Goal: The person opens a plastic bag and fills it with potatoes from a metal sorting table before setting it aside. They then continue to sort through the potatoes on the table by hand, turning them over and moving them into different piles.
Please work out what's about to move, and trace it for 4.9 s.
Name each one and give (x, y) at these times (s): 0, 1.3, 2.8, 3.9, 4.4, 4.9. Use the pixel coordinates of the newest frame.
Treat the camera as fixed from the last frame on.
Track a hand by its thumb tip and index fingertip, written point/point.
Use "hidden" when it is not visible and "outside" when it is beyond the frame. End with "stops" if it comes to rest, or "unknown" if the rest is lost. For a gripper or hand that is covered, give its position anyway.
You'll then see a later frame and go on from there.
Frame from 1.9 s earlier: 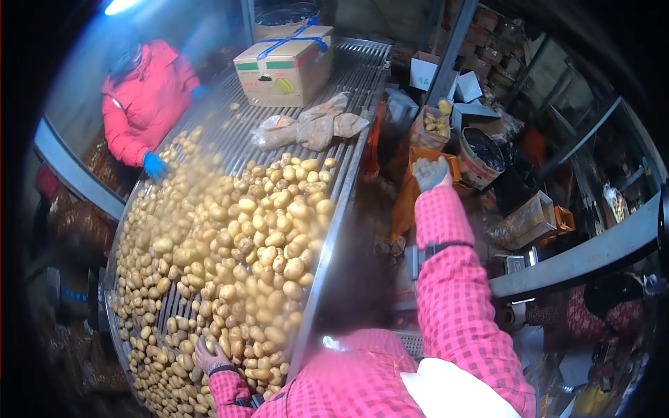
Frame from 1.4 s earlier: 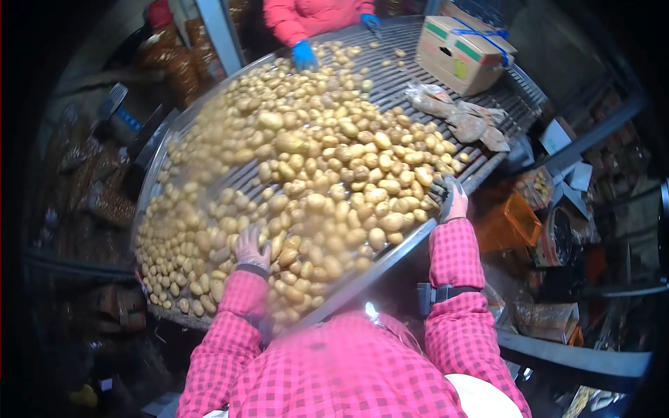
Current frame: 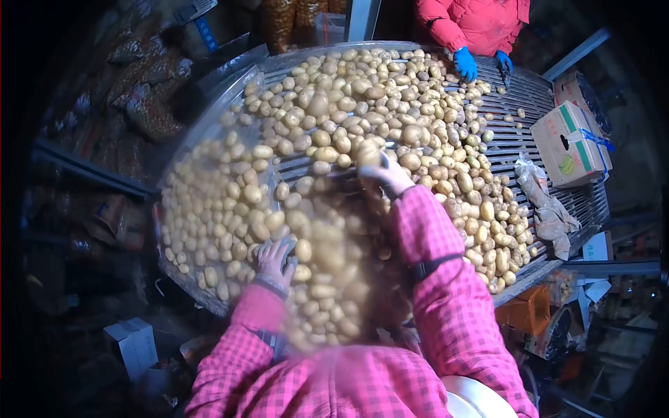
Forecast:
pair of yellow potatoes: (368, 156) (510, 348) hidden hidden hidden hidden
large oblong potato: hidden hidden hidden (324, 257) (382, 268) (478, 311)
left hand: (292, 263)/(288, 242) (307, 255)/(305, 232) (308, 255)/(303, 231) (262, 286)/(256, 267) (267, 278)/(263, 261) (300, 293)/(303, 275)
right hand: (363, 177)/(364, 158) (525, 356)/(520, 349) (538, 325)/(536, 322) (330, 263)/(329, 243) (403, 269)/(372, 269) (481, 325)/(475, 314)

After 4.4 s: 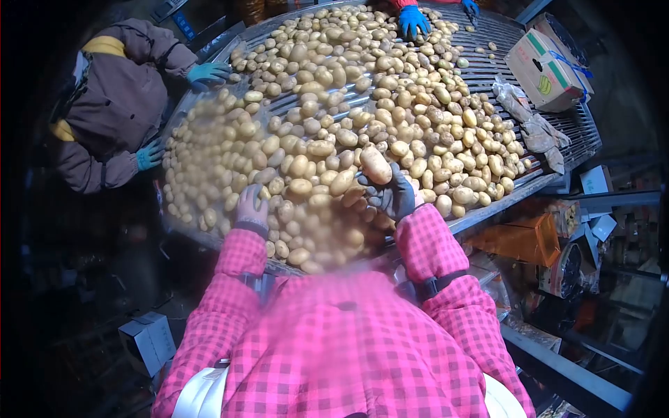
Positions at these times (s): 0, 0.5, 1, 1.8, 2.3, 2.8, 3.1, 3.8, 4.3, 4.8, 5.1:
large oblong potato: (375, 165) (481, 210) (575, 250) hidden hidden hidden hidden hidden hidden hidden hidden
oval yellow potato: hidden hidden hidden hidden hidden (332, 186) (362, 189) hidden hidden hidden hidden
greenish yellow potato: hidden hidden hidden hidden hidden hidden hidden (374, 197) (374, 207) (188, 305) hidden
left hand: (267, 200)/(262, 183) (300, 208)/(301, 188) (299, 206)/(301, 183) (304, 209)/(300, 185) (280, 168)/(277, 154) (323, 194)/(319, 172) (296, 155)/(295, 132) (365, 194)/(375, 184) (365, 215)/(371, 200) (188, 304)/(187, 300) (229, 338)/(229, 337)
right hand: (395, 163)/(366, 168) (488, 225)/(479, 215) (567, 262)/(563, 259) (344, 198)/(336, 180) (364, 202)/(359, 181) (359, 195)/(352, 185) (370, 220)/(372, 211) (377, 209)/(373, 194) (381, 225)/(383, 208) (379, 216)/(375, 209) (368, 218)/(364, 214)

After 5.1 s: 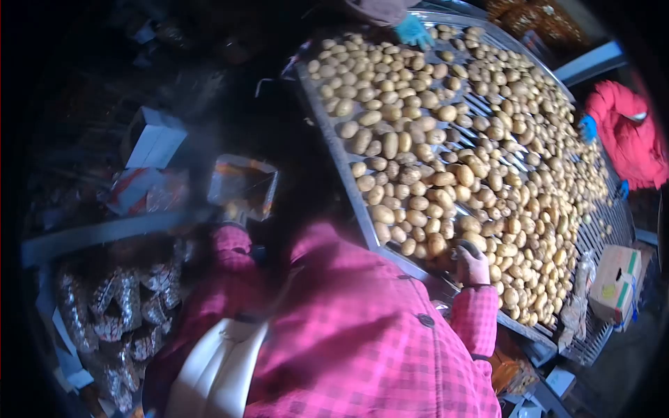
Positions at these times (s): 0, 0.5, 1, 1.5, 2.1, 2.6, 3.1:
handful of small potatoes: hidden hidden hidden hidden (350, 130) (331, 132) (310, 135)
left hand: (234, 205)/(232, 205) (387, 156)/(397, 143) (403, 160)/(412, 144) (384, 135)/(387, 120) (349, 144)/(358, 120) (379, 153)/(385, 128) (314, 131)/(310, 116)
right hand: (459, 247)/(457, 240) (449, 246)/(450, 241) (453, 248)/(454, 240) (452, 249)/(452, 241) (450, 248)/(450, 241) (434, 212)/(434, 203) (376, 171)/(370, 160)

